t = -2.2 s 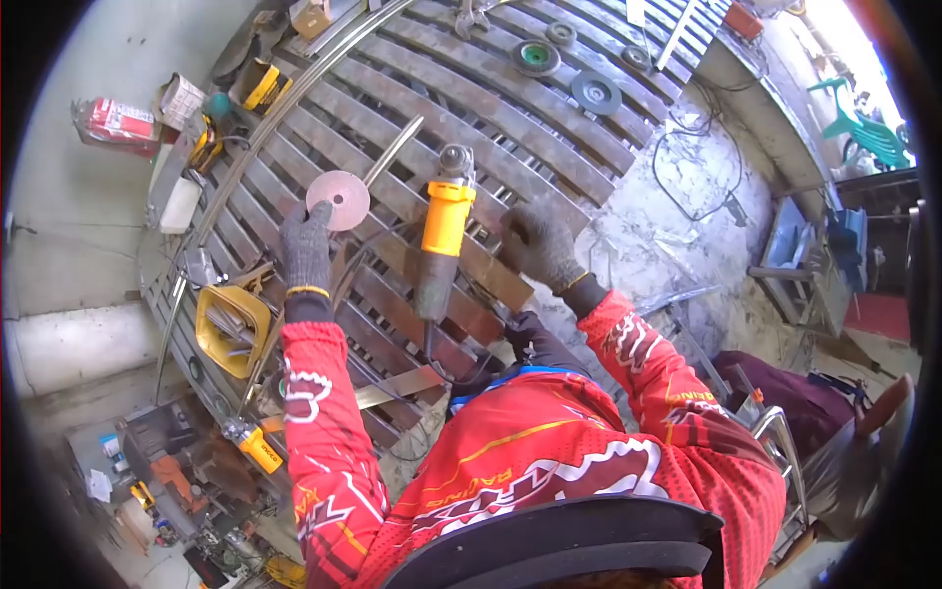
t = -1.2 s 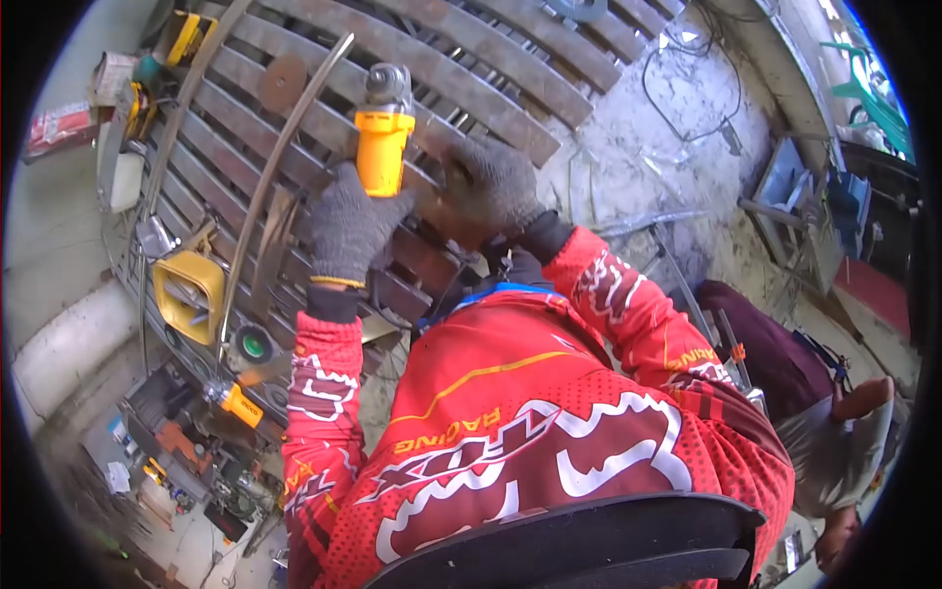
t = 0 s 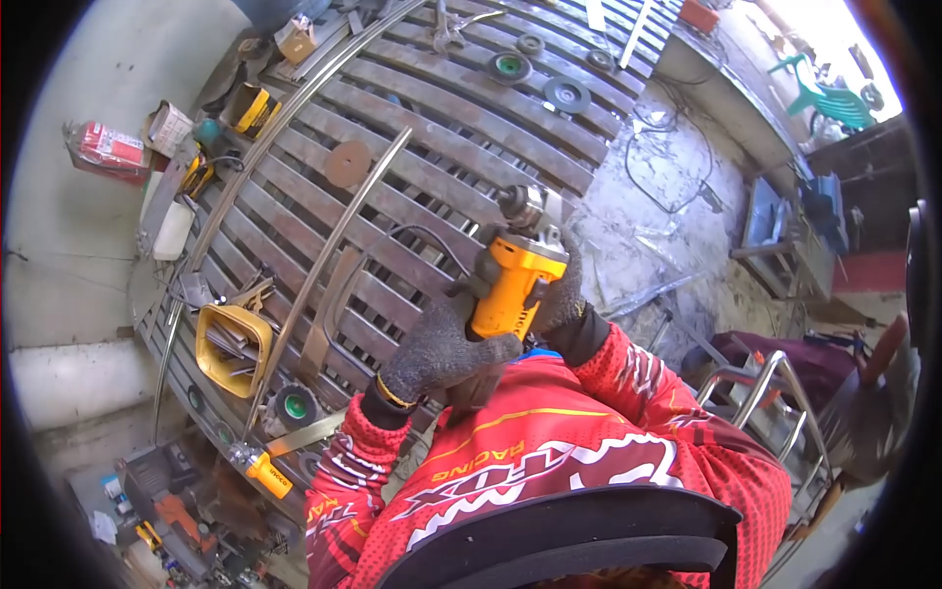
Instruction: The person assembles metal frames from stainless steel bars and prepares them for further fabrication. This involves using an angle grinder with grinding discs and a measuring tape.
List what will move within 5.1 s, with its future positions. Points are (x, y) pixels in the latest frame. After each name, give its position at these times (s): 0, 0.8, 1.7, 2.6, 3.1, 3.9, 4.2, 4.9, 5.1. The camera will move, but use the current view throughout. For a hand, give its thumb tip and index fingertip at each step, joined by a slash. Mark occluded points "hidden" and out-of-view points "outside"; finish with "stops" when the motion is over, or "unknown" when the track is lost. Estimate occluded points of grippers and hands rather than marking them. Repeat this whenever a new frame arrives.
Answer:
yellow angle grinder: (506, 294) (581, 236) (555, 250) (555, 255) (536, 270) (555, 254) (555, 254) (556, 259) (548, 265)
brown grinding disc: (347, 163) (348, 162) (600, 136) (589, 154) (572, 167) (595, 154) (597, 152) (600, 158) (590, 164)
metal lock nut: hidden hidden hidden (474, 172) (598, 118) (620, 132) (623, 129) (633, 136) (635, 135)
left hand: (515, 343)/(495, 300) (336, 148)/(322, 146) (571, 116)/(566, 105) (480, 139)/(481, 136) (580, 124)/(605, 76) (611, 134)/(612, 119) (617, 142)/(620, 122) (623, 142)/(633, 118) (624, 143)/(636, 118)
right hand: (548, 220)/(496, 234) (619, 167)/(588, 154) (604, 182)/(562, 171) (600, 185)/(564, 184) (585, 212)/(549, 201) (611, 203)/(570, 205) (610, 181)/(579, 180) (603, 171)/(584, 176) (594, 181)/(576, 178)

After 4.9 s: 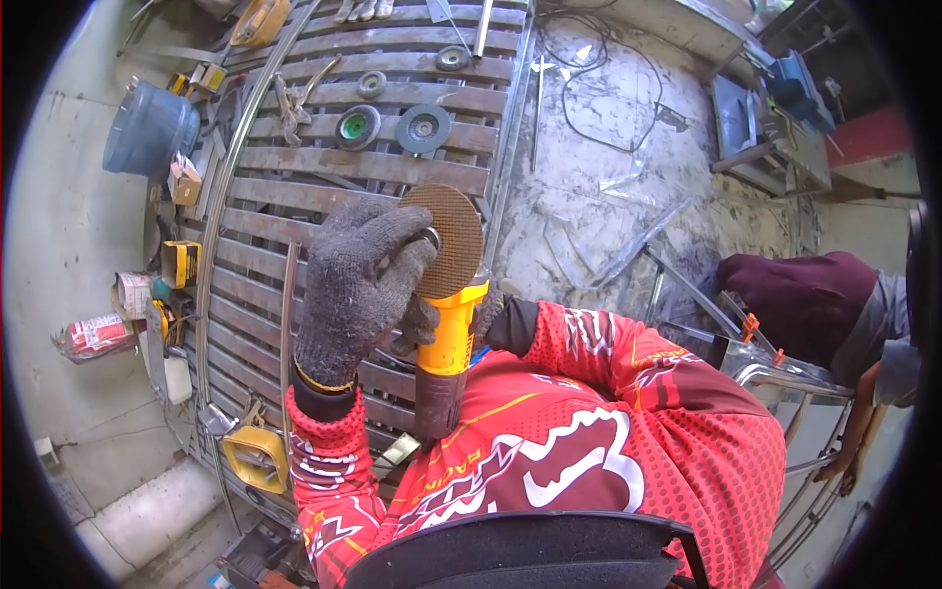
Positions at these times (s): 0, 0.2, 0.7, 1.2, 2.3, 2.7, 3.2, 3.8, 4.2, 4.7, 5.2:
yellow angle grinder: (446, 342) (446, 343) (457, 341) (479, 336) (442, 416) (446, 398) (430, 447) (433, 447) stops
brown grinding disc: (439, 239) (438, 240) (457, 236) (474, 234) (415, 364) (402, 343) (412, 365) (412, 366) (410, 374) (415, 378) (408, 401)
metal lock nut: (430, 239) (429, 239) (431, 240) hidden (403, 328) (409, 304) (387, 419) (393, 417) stops
left hand: (420, 253)/(421, 216) (419, 256)/(423, 215) (436, 265)/(445, 214) (471, 264)/(476, 233) (440, 450)/(400, 389) (414, 459)/(357, 394) (384, 424)/(358, 411) (372, 422)/(364, 408) (370, 425)/(367, 408) (381, 423)/(391, 411) (392, 423)/(370, 401)
right hand: (457, 239)/(414, 284) (458, 246)/(417, 277) (460, 249)/(425, 282) (495, 229)/(451, 266) (449, 340)/(404, 351) (427, 347)/(400, 343) (465, 404)/(407, 410) (449, 387)/(405, 409) (463, 422)/(406, 416) (455, 423)/(410, 423) (466, 429)/(411, 409)

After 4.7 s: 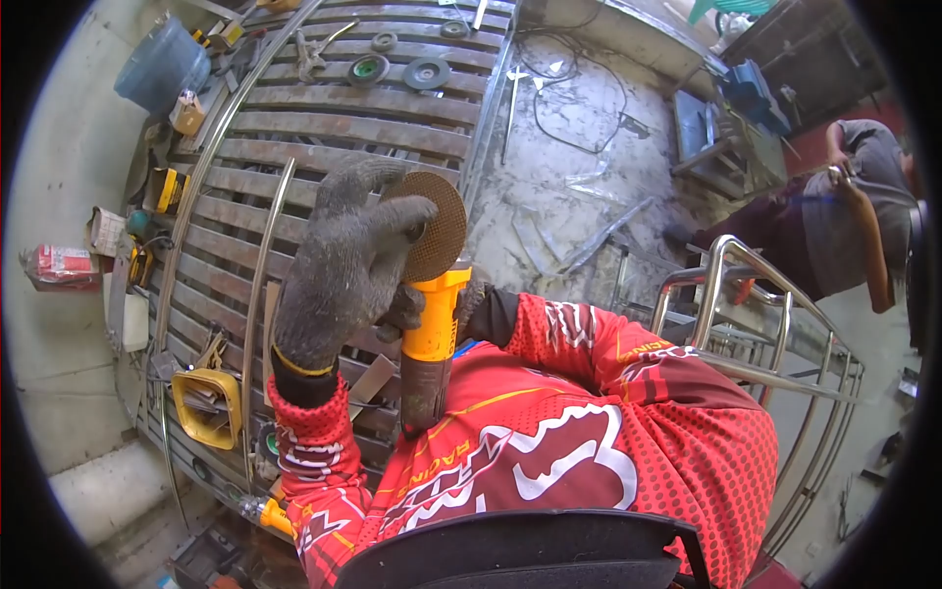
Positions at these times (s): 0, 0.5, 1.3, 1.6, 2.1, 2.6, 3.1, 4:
yellow angle grinder: (431, 330) (433, 326) (419, 348) (422, 348) (422, 344) (435, 336) (442, 318) (454, 253)
brown grinding disc: (422, 225) (420, 227) (393, 213) (403, 211) (385, 240) (389, 229) (405, 215) (437, 117)
metal lock nut: (414, 225) (412, 226) hidden hidden hidden hidden hidden (429, 118)
left hand: (391, 239)/(412, 202) (406, 233)/(392, 190) (419, 217)/(367, 195) (405, 217)/(376, 193) (428, 238)/(383, 189) (400, 236)/(389, 196) (428, 332)/(410, 287) (441, 368)/(420, 344)
right hand: (460, 279)/(407, 288) (471, 290)/(412, 266) (454, 266)/(419, 280) (441, 239)/(389, 258) (439, 230)/(387, 261) (437, 236)/(399, 257) (461, 224)/(411, 240) (442, 270)/(422, 219)

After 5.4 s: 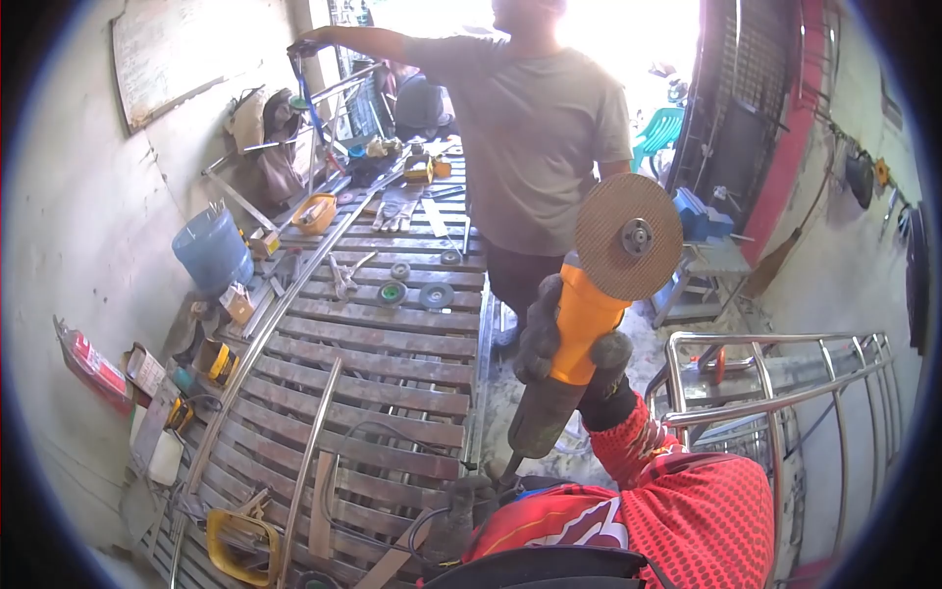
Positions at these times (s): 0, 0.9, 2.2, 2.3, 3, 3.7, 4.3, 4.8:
yellow angle grinder: (580, 336) (537, 370) (501, 261) (509, 248) (518, 269) (564, 227) (567, 233) (585, 227)
brown grinding disc: (629, 237) (532, 288) (530, 174) (531, 172) (493, 245) (579, 194) (553, 214) (572, 220)
metal lock nut: (636, 237) hidden (536, 173) (536, 170) (491, 250) (581, 201) (551, 216) (569, 221)
black power cord: (427, 515) (484, 539) (340, 492) (336, 490) (360, 498) (423, 391) (378, 353) (395, 289)
left hand: (465, 502)/(470, 498) (471, 509)/(468, 498) (382, 444)/(379, 429) (383, 441)/(380, 429) (362, 370)/(358, 370) (483, 292)/(502, 313) (436, 124)/(444, 138) (482, 167)/(495, 177)
right hand: (605, 347)/(547, 290) (578, 380)/(519, 319) (520, 277)/(472, 249) (522, 258)/(481, 240) (521, 269)/(501, 255) (566, 224)/(541, 207) (569, 230)/(553, 232) (580, 229)/(574, 224)

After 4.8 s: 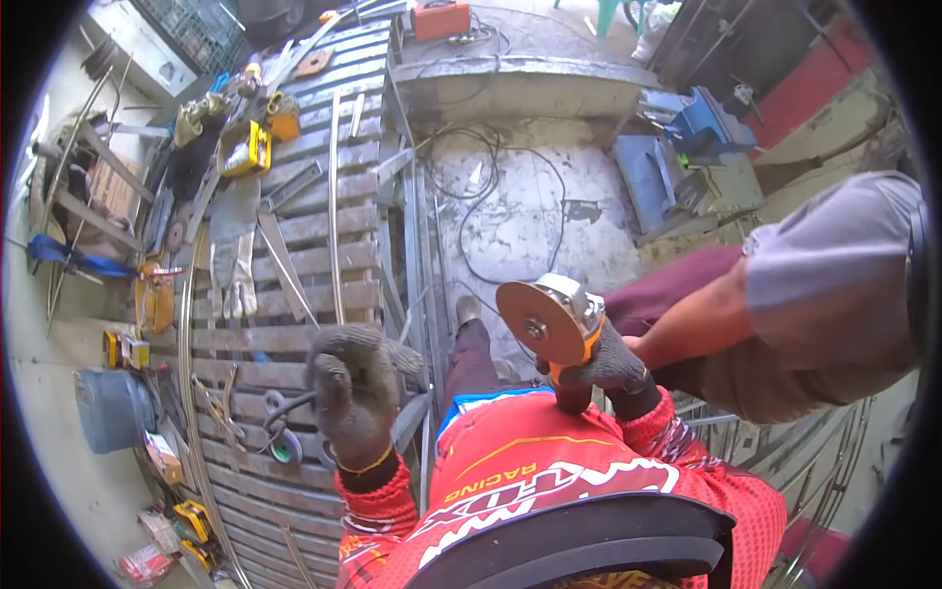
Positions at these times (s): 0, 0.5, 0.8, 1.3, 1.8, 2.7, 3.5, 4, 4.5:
yellow angle grinder: (570, 350) (410, 106) (392, 48) (351, 28) (339, 57) (348, 52) (347, 61) (358, 47) (358, 42)
brown grinding disc: (540, 322) (359, 56) (349, 15) (314, 22) (297, 59) (306, 46) (307, 54) (320, 35) (320, 29)
metal lock nut: (534, 327) (353, 59) (347, 16) (313, 44) (296, 59) (304, 44) (306, 53) (319, 33) (319, 28)
black power cord: (291, 408) (291, 232) (302, 218) (406, 96) (418, 83) (441, 86) (548, 217) (499, 211) (494, 216)
left hand: (301, 360)/(343, 332) (335, 195)/(365, 196) (352, 180)/(355, 176) (368, 171)/(343, 172) (365, 162)/(338, 167) (399, 142)/(387, 153) (547, 136)/(545, 135) (551, 163)/(554, 161) (554, 160)/(557, 161)
right hand: (563, 385)/(542, 313) (460, 170)/(444, 128) (431, 92)/(416, 77) (358, 53)/(351, 52) (331, 63)/(326, 77) (336, 58)/(324, 78) (331, 60)/(316, 84) (342, 46)/(326, 71) (341, 44)/(321, 66)

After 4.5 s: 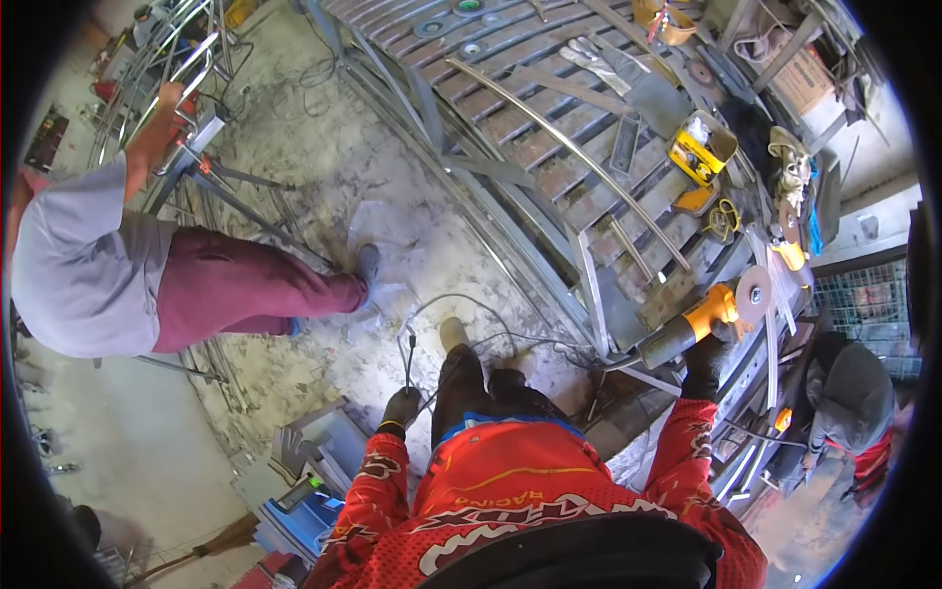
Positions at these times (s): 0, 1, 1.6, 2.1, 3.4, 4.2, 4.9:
yellow angle grinder: (696, 322) (697, 320) (698, 317) (698, 307) (695, 293) (695, 293) hidden
brown grinding disc: (752, 294) (758, 300) (753, 287) (733, 261) (724, 254) stops
metal lock nut: (755, 294) (766, 302) (757, 285) (735, 258) (686, 228) hidden hidden
black power cord: (449, 296) (466, 298) (467, 296) (450, 286) (390, 276) (445, 195) (497, 126)
left hand: (415, 387)/(416, 395) (420, 373)/(417, 377) (405, 348)/(398, 357) (359, 318)/(358, 330) (445, 342)/(455, 329) (288, 281)/(289, 288) (316, 241)/(314, 238)
right hand: (720, 323)/(719, 290) (720, 325)/(716, 297) (718, 312)/(717, 292) (710, 290)/(715, 282) (441, 252)/(425, 251) (400, 50)/(389, 55) (563, 48)/(560, 31)

